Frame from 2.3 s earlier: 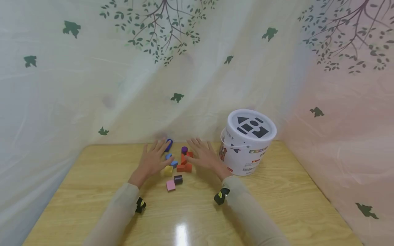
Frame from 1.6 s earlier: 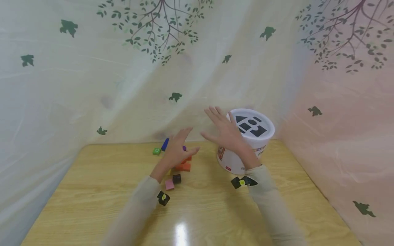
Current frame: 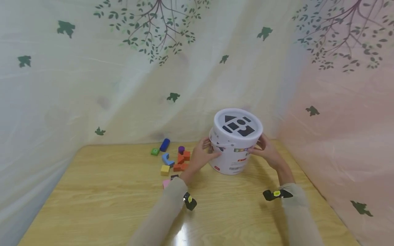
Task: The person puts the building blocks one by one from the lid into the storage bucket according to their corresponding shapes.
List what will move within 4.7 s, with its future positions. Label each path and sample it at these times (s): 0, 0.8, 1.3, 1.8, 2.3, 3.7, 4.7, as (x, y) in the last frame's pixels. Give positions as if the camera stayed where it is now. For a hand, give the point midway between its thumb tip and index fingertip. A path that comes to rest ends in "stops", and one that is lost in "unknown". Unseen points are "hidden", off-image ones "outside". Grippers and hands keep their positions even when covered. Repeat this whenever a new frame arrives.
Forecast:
white shape-sorter bucket: (235, 141) (217, 142) (213, 142) stops
orange rectangular block: (177, 167) (177, 167) (177, 167) (177, 167) (177, 167) (179, 167) (178, 149)
left hand: (217, 144) (197, 142) (194, 142) (190, 145) (182, 152) (176, 168) (176, 149)
right hand: (250, 139) (233, 141) (232, 136) (230, 126) stops

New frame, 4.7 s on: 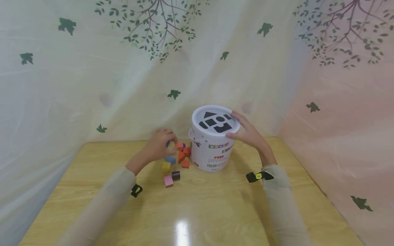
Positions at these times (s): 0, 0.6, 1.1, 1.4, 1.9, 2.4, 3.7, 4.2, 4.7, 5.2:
orange rectangular block: (179, 146) (195, 119) (217, 112) (225, 112) (228, 115) (228, 116) hidden hidden hidden hidden
left hand: (177, 146) (193, 118) (215, 110) (223, 109) (225, 111) (226, 110) (225, 109) (206, 105) (177, 122) (167, 143)

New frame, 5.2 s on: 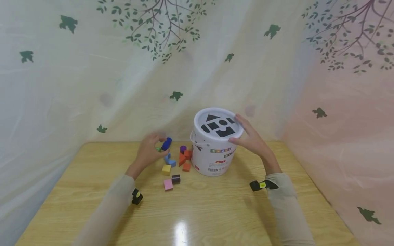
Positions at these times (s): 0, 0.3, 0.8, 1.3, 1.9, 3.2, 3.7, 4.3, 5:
light blue arch block: (169, 161) (169, 161) (169, 161) (168, 160) (165, 160) (171, 129) (187, 115) (218, 120) (228, 127)
left hand: (168, 145) (169, 151) (168, 155) (164, 158) (160, 159) (164, 129) (180, 117) (212, 120) (222, 129)

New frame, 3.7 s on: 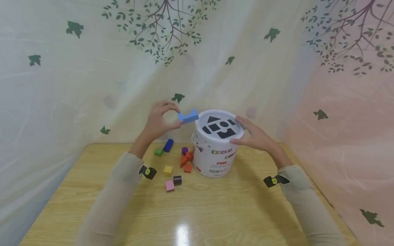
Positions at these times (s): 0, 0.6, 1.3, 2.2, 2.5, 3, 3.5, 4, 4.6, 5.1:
light blue arch block: (188, 117) (219, 121) (228, 128) (229, 130) (230, 131) (226, 133) hidden hidden hidden hidden
left hand: (182, 118) (213, 122) (222, 130) (224, 131) (223, 132) (223, 132) (223, 129) (213, 125) (190, 130) (184, 153)

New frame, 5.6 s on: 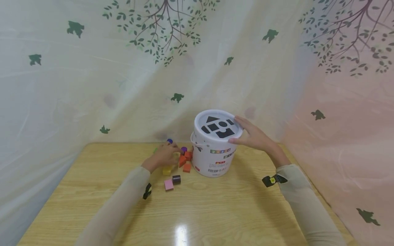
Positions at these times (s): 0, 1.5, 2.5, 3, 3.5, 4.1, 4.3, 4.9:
orange-red triangular block: (182, 161) (180, 163) (176, 158) (178, 136) (189, 114) (208, 111) (211, 112) (212, 116)
left hand: (182, 157) (183, 165) (178, 159) (178, 137) (190, 115) (208, 110) (211, 111) (212, 116)

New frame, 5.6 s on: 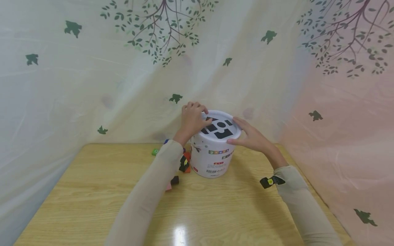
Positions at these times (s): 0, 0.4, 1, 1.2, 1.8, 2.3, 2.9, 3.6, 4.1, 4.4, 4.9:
red cube block: (187, 156) (187, 156) (187, 156) (187, 156) (187, 156) (187, 156) (186, 156) (185, 158) (181, 159) (178, 157) (177, 146)
left hand: (210, 116) (207, 115) (191, 118) (187, 125) (187, 149) (187, 156) (189, 157) (187, 159) (184, 160) (182, 159) (180, 148)

